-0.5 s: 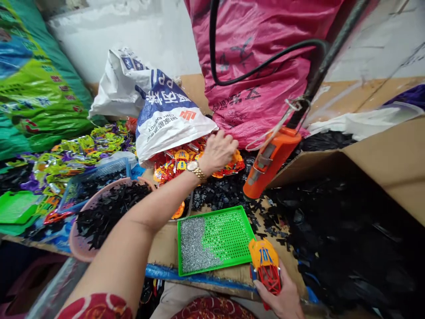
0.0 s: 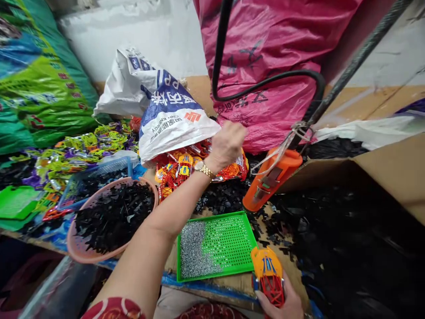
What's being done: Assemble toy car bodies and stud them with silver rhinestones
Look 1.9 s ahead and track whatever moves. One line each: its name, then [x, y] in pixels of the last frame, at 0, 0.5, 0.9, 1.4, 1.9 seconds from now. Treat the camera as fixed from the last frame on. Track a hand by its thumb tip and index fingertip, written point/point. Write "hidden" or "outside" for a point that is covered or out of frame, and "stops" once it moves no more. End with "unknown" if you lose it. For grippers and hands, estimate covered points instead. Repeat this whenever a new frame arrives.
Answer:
pile of orange toy car bodies: [199, 168] [183, 166] [189, 160] [191, 163] [187, 163]
left hand: [237, 140]/[240, 137] [227, 159]/[230, 158] [202, 152]/[208, 146] [178, 196]/[198, 184] [169, 199]/[181, 190]

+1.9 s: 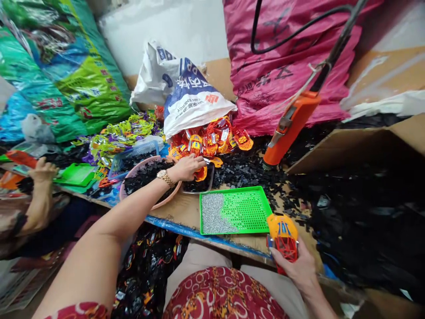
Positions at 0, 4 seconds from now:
orange and red toy car body: [284, 238] [267, 231]
left hand: [193, 172]/[203, 166] [223, 308]/[245, 282]
right hand: [271, 246]/[281, 240] [257, 252]/[260, 226]

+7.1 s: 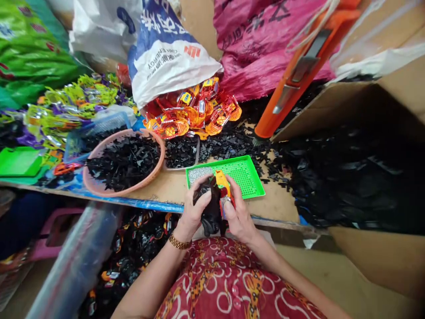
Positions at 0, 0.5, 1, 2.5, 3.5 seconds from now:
orange and red toy car body: [224, 193] [244, 196] [245, 196] [220, 233] [226, 237]
black toy car chassis: [210, 206] [234, 204] [238, 204] [219, 248] [226, 257]
left hand: [212, 191]/[212, 178] [240, 209]/[234, 184] [244, 207]/[236, 182] [221, 232]/[220, 218] [235, 232]/[220, 235]
right hand: [225, 201]/[226, 176] [253, 205]/[239, 184] [258, 196]/[236, 180] [224, 242]/[224, 217] [232, 235]/[239, 234]

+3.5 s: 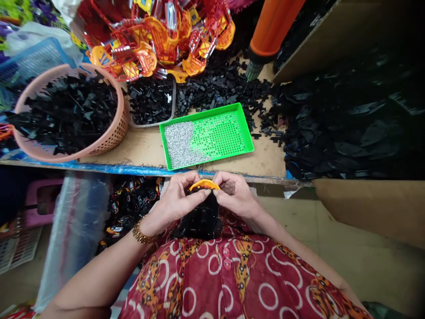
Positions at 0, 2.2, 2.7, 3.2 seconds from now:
orange and red toy car body: [204, 197] hidden [201, 183] [204, 186]
black toy car chassis: [203, 215] hidden [202, 200] [205, 202]
right hand: [210, 195]/[218, 193] [266, 164]/[265, 161] [286, 139]/[282, 136] [309, 126]/[310, 126]

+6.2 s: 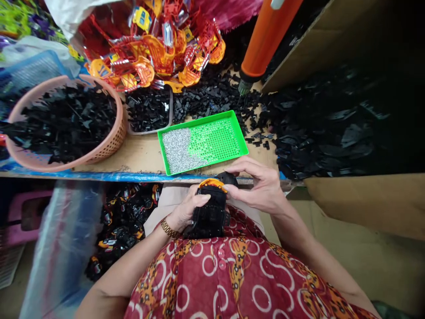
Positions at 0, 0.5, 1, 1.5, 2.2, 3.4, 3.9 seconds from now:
orange and red toy car body: [212, 195] [207, 197] [210, 195] [207, 196] [204, 204] [213, 204] [210, 203]
black toy car chassis: [210, 213] [210, 218] [211, 217] [209, 218] [208, 227] stops
small black plastic part: [227, 179] [216, 189] [219, 188] [217, 192] [215, 201] [218, 199] [215, 198]
left hand: [214, 194]/[218, 192] [214, 199]/[214, 196] [207, 181]/[216, 191] [205, 185]/[213, 193] [208, 194]/[218, 204] [214, 194]/[209, 210] [210, 194]/[211, 207]
right hand: [224, 183]/[223, 176] [216, 190]/[212, 185] [219, 188]/[217, 187] [214, 193]/[211, 189] [209, 203]/[214, 205] [213, 209]/[212, 194] [211, 212]/[213, 189]

